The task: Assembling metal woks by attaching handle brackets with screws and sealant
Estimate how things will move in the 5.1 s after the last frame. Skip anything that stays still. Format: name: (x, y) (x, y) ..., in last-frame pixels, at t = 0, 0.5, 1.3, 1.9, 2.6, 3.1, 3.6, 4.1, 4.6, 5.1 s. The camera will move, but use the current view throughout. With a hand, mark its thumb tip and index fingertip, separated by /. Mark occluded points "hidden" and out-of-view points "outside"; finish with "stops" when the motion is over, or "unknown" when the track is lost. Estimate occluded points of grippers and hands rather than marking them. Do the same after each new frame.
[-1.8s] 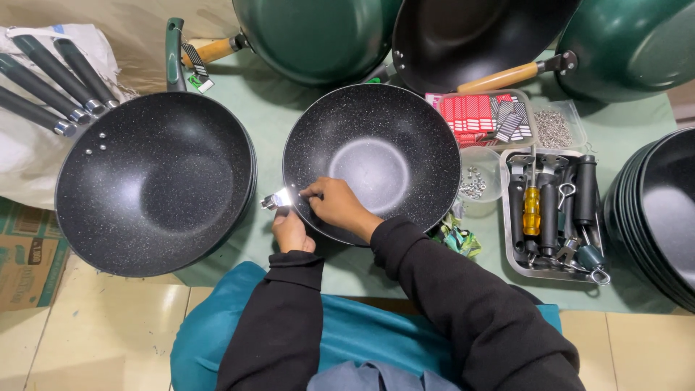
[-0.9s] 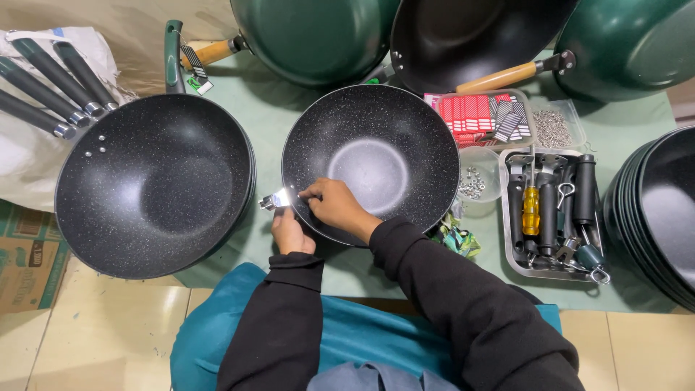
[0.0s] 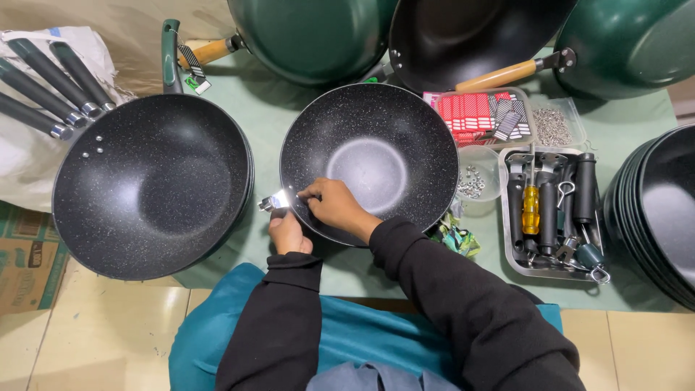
green wok with speckled black interior and metal bracket: (369, 164) (369, 164) (368, 164) (368, 166) (359, 167) (328, 133) (384, 127) (381, 142) (390, 145) (392, 147)
left hand: (294, 201)/(292, 200) (289, 203)/(288, 202) (293, 201)/(293, 201) (297, 206)/(297, 208) (280, 201)/(283, 198) (269, 166)/(266, 169) (434, 104)/(429, 108) (433, 102)/(437, 103) (447, 111)/(448, 111) (450, 113)/(450, 114)
right hand: (309, 200)/(300, 196) (309, 199)/(300, 195) (308, 199)/(299, 195) (305, 239)/(299, 202) (297, 224)/(287, 198) (303, 211)/(289, 172) (420, 165)/(422, 138) (432, 160)/(436, 138) (442, 156)/(447, 136) (443, 159)/(447, 137)

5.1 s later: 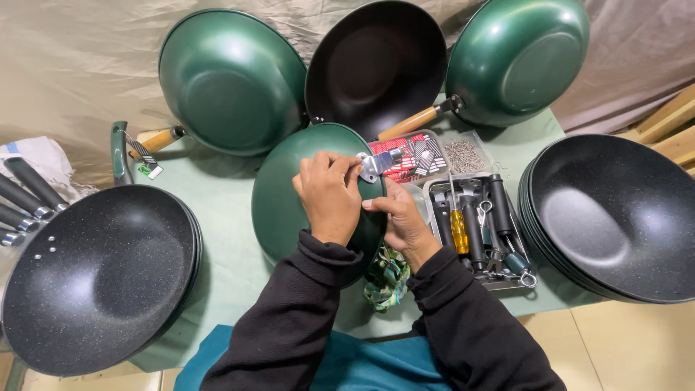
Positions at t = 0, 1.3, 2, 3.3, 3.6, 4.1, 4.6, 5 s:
left hand: (357, 168)/(357, 169) (358, 171)/(354, 170) (359, 170)/(359, 167) (361, 168)/(359, 165) (363, 172)/(359, 170) (362, 171)/(359, 168) (367, 178)/(363, 172) (367, 177)/(362, 173)
right hand: (364, 204)/(364, 185) (361, 206)/(361, 188) (364, 206)/(364, 189) (364, 198)/(365, 184) (364, 197)/(365, 185) (366, 199)/(367, 187) (377, 197)/(377, 196) (374, 189)/(378, 192)

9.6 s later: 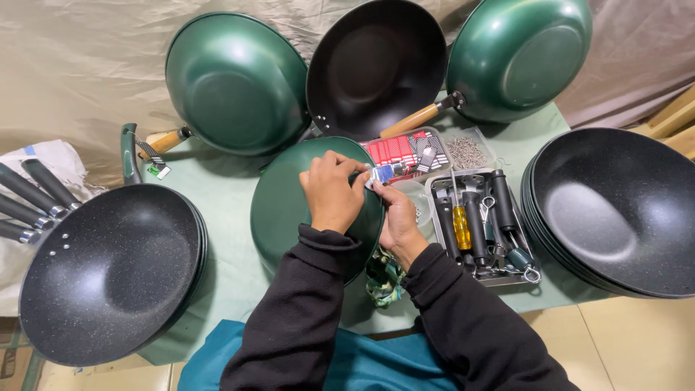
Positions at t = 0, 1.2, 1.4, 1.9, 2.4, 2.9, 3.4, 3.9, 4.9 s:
right hand: (374, 183)/(379, 190) (382, 186)/(372, 191) (382, 188)/(369, 191) (375, 198)/(372, 195) (376, 197)/(373, 196) (375, 199)/(372, 195) (377, 203)/(379, 199) stops

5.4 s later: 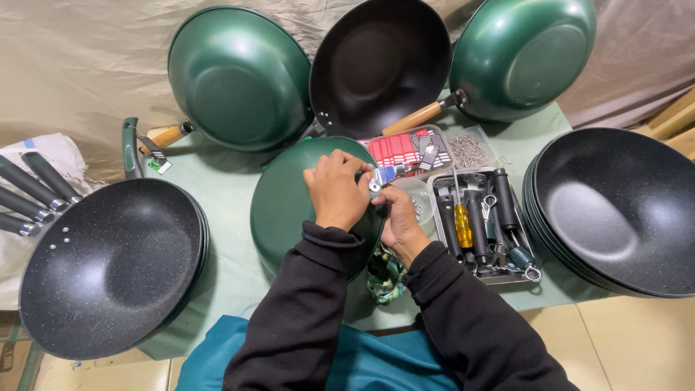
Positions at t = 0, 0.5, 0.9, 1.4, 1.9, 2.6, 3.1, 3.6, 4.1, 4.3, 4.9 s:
green wok with speckled black interior and metal bracket: (316, 210) (316, 210) (316, 210) (302, 207) (265, 222) (289, 238) (301, 225) (304, 223) (300, 227) stops
left hand: (368, 176)/(365, 175) (364, 170)/(366, 171) (368, 176)/(367, 176) (336, 182)/(340, 177) (274, 215)/(280, 204) (231, 278)/(227, 267) (243, 286)/(250, 273) (238, 277)/(238, 273) (246, 284)/(246, 278) (244, 281)/(243, 275) (244, 275)/(239, 265)
right hand: (378, 203)/(382, 198) (381, 204)/(382, 196) (379, 202)/(384, 198) (343, 208)/(342, 191) (285, 264)/(285, 235) (240, 307)/(224, 262) (255, 295)/(245, 270) (305, 268)/(296, 261) (398, 190)/(398, 193) (405, 194)/(402, 197) (402, 198)/(398, 200)

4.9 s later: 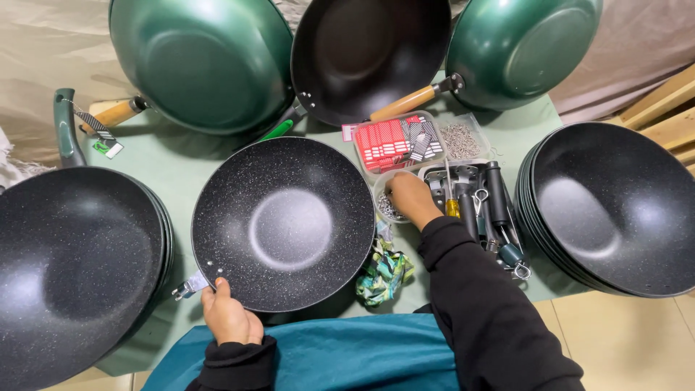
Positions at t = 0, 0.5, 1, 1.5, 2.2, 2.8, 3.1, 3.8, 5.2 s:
left hand: (221, 281)/(215, 269) (221, 280)/(218, 270) (220, 279)/(217, 270) (219, 279)/(218, 269) (219, 278)/(217, 266) (217, 283)/(209, 276) (221, 285)/(188, 294) (273, 248)/(270, 229) (204, 296)/(208, 292)
right hand: (393, 192)/(389, 194) (398, 190)/(394, 195) (405, 184)/(404, 185) (404, 192)/(401, 197) (397, 187)/(393, 183) (400, 189)/(395, 184) (402, 188)/(401, 187) (282, 243)/(280, 239) (232, 253)/(223, 238)

